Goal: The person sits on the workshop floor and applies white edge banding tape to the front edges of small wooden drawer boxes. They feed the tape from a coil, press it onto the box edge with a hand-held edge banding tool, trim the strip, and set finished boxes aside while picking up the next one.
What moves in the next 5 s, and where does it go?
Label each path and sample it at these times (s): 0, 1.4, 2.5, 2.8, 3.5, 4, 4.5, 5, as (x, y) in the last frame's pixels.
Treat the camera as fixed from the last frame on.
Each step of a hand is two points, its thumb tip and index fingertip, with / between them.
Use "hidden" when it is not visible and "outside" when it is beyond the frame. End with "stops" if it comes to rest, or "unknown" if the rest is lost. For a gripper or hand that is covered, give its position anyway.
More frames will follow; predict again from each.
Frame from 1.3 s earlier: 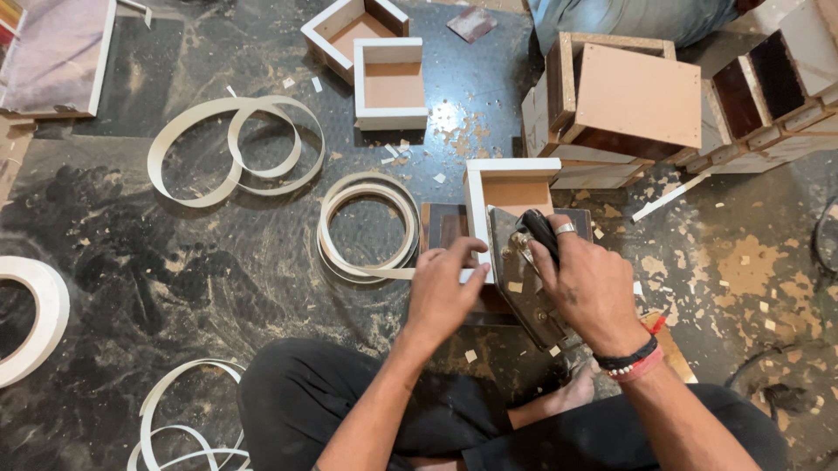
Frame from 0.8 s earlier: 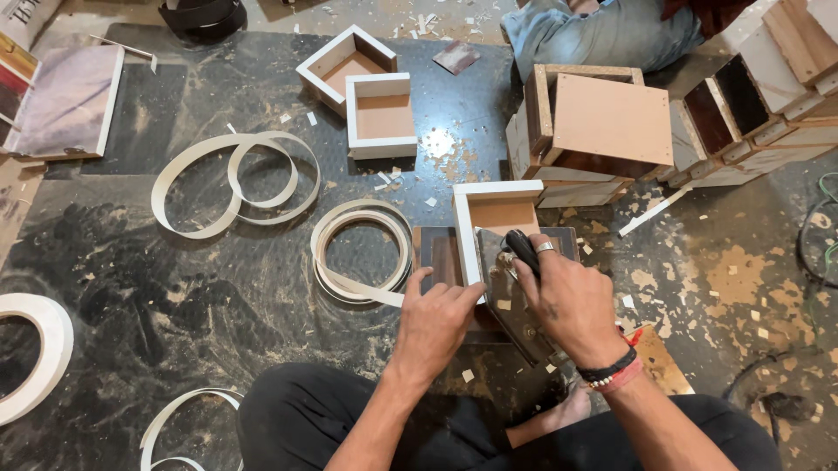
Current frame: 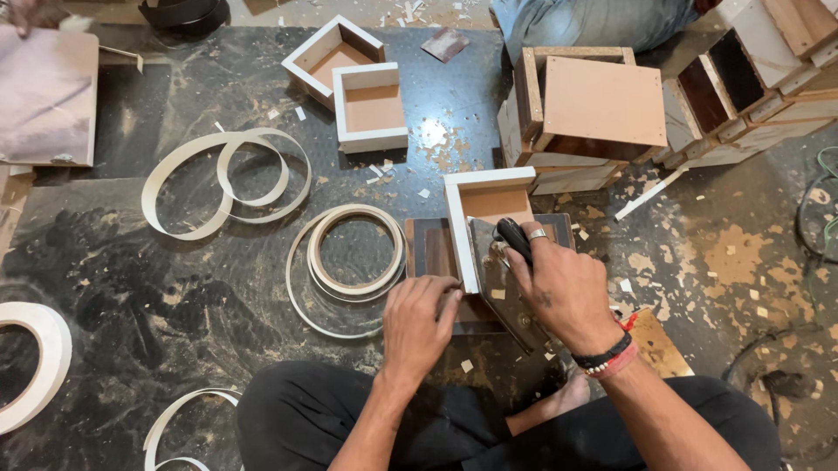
clothes iron with black handle: (511, 279) (594, 278) (663, 324) stops
wooden drawer box with white edges: (491, 225) (500, 230) (497, 217) (498, 223) (500, 225) (501, 217) (510, 228) (508, 229)
left hand: (457, 294)/(453, 285) (487, 298)/(485, 276) (476, 276)/(461, 240) (479, 277)/(465, 251) (493, 311)/(505, 264) (481, 318)/(493, 272) (481, 313)/(494, 270) (483, 310)/(492, 271)
right hand: (510, 253)/(528, 229) (605, 245)/(630, 225) (466, 229)/(475, 239) (500, 232)/(514, 239) (529, 221)/(519, 239) (492, 259)/(499, 219) (580, 264)/(577, 258) (570, 281)/(565, 283)

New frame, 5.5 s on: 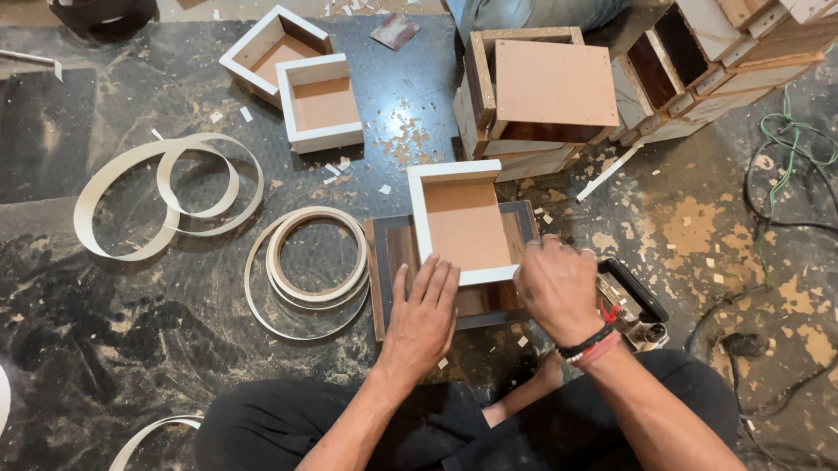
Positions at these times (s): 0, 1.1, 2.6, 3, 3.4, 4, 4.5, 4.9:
wooden drawer box with white edges: (463, 222) (463, 222) (475, 226) stops
small trimming blade: hidden hidden hidden (542, 245) (516, 253) (512, 258) stops
left hand: (451, 307)/(453, 266) (452, 302)/(453, 265) (422, 276)/(413, 248) (435, 289)/(440, 273) (442, 291)/(444, 277) (457, 288)/(458, 279) (457, 290)/(459, 271) (451, 286)/(440, 278)
right hand: (523, 269)/(537, 272) (529, 266)/(526, 264) (514, 229)/(522, 206) (548, 248)/(547, 235) (525, 259)/(524, 249) (526, 258)/(520, 253) stops

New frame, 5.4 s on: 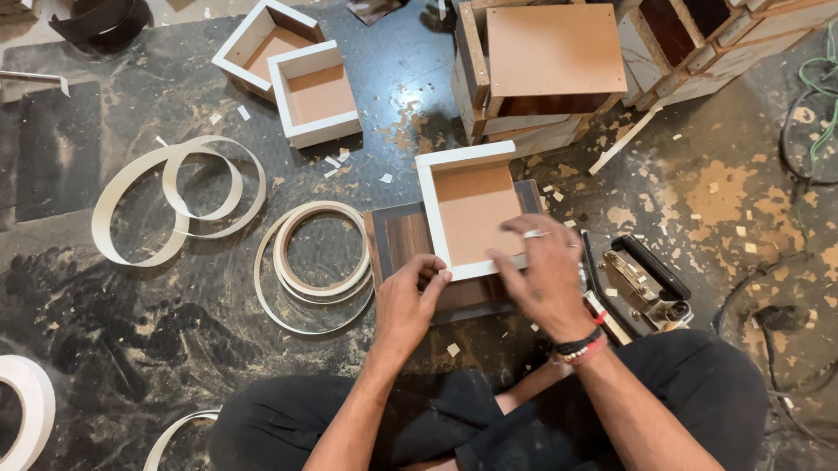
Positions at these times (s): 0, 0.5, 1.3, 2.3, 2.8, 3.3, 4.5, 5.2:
wooden drawer box with white edges: (474, 212) (472, 208) (472, 209) (476, 211) (464, 214) (343, 90) (317, 36) (317, 36)
wooden drawer box with raw chipboard edges: (555, 56) (555, 56) (555, 56) (555, 56) (555, 56) (555, 56) (555, 56) (574, 108)
small trimming blade: hidden hidden hidden (466, 242) (506, 258) (542, 272) hidden hidden
left hand: (447, 273)/(440, 267) (445, 273)/(439, 266) (446, 275)/(434, 271) (439, 301)/(436, 295) (455, 278)/(462, 258) (374, 160)/(339, 120) (348, 254)/(345, 250) (380, 250)/(377, 242)
right hand: (492, 255)/(508, 225) (460, 266)/(465, 255) (461, 270)/(462, 258) (479, 254)/(473, 235) (583, 253)/(569, 273) (532, 275)/(527, 291) (533, 208)/(529, 194) (572, 174)/(629, 132)

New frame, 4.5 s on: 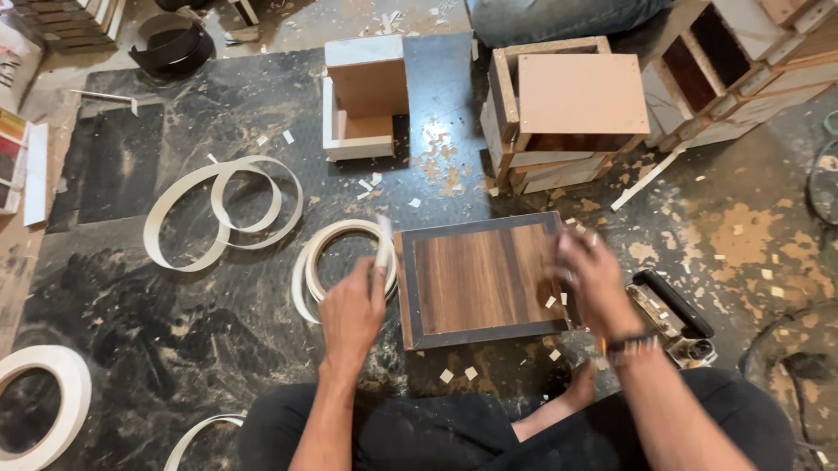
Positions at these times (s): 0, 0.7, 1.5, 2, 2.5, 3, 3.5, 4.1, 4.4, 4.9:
wooden drawer box with raw chipboard edges: (581, 99) (595, 147) (495, 269) (489, 250) (479, 245) stops
left hand: (380, 269)/(376, 266) (410, 267)/(408, 259) (417, 283)/(415, 264) (432, 289)/(428, 265) (445, 301)/(440, 280) (467, 307)/(477, 290) (467, 295)/(479, 280) (486, 306)/(486, 285) (476, 306)/(485, 288) (471, 313)/(486, 287)
right hand: (557, 236)/(553, 224) (596, 206)/(651, 170) (499, 323)/(496, 300) (543, 287)/(528, 266) (507, 312)/(498, 286) (516, 304)/(535, 262) (523, 298)/(525, 279) (537, 294)/(539, 276) (606, 270)/(618, 247) (639, 279)/(649, 272)

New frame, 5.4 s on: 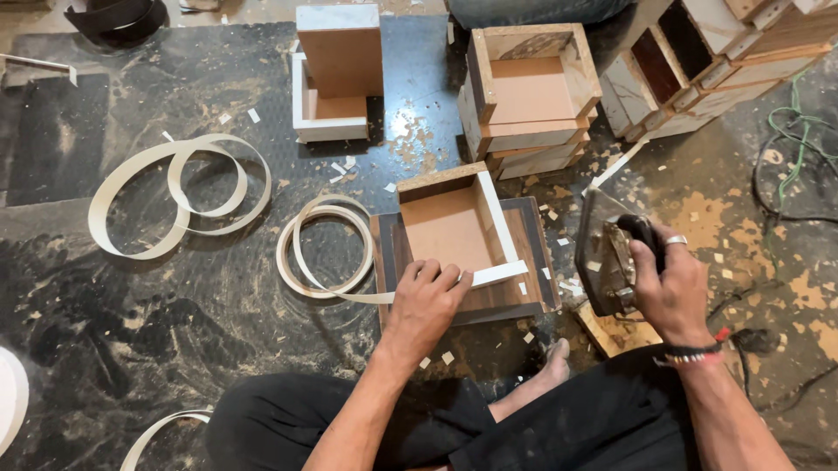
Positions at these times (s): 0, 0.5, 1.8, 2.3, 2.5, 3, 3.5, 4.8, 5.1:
clothes iron with black handle: (618, 259) (516, 267) (434, 296) (431, 295) (430, 296) (432, 293) (435, 291) (509, 290) (549, 283)
wooden drawer box with raw chipboard edges: (454, 226) (443, 226) (441, 224) (439, 223) (438, 223) (436, 223) (426, 224) (442, 232) (445, 232)
left hand: (453, 295)/(465, 272) (459, 295)/(463, 277) (418, 295)/(414, 292) (417, 296)/(410, 288) (417, 296)/(409, 288) (414, 298)/(406, 287) (412, 306)/(412, 288) (433, 303)/(428, 289) (437, 304)/(431, 290)
right hand: (632, 237)/(648, 220) (522, 237)/(534, 210) (439, 258)/(457, 236) (437, 258)/(454, 233) (436, 259)/(453, 231) (437, 258)/(456, 234) (438, 257)/(457, 233) (511, 265)/(526, 236) (555, 268)/(555, 242)

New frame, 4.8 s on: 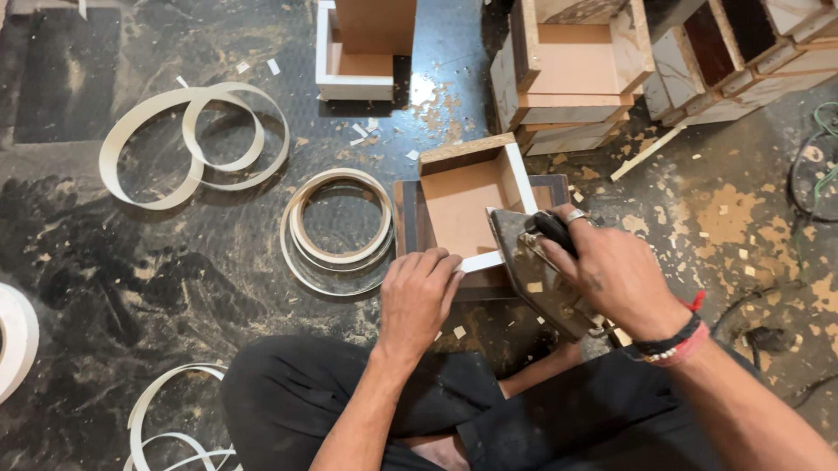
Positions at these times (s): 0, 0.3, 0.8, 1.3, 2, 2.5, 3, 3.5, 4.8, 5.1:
clothes iron with black handle: (543, 268) (583, 265) (647, 271) (646, 295) (669, 294) stops
wooden drawer box with raw chipboard edges: (475, 203) (479, 203) (482, 204) (484, 199) (480, 186) (485, 199) (482, 200) (481, 193) (488, 206) (488, 207)
left hand: (460, 275)/(456, 260) (464, 277)/(459, 262) (462, 275)/(460, 257) (460, 272)/(459, 252) (453, 228)/(442, 211) (467, 232)/(456, 206) (485, 272)/(487, 225) (484, 277)/(472, 238) (485, 282)/(489, 243) (483, 280)/(486, 247)
right hand: (545, 243)/(563, 214) (590, 250)/(592, 223) (658, 261)/(658, 234) (641, 276)/(653, 267) (439, 204)/(446, 190) (536, 165)/(537, 144) (524, 171)/(540, 148) (471, 222)/(475, 175) (545, 247)/(547, 257) (553, 253)/(550, 263)

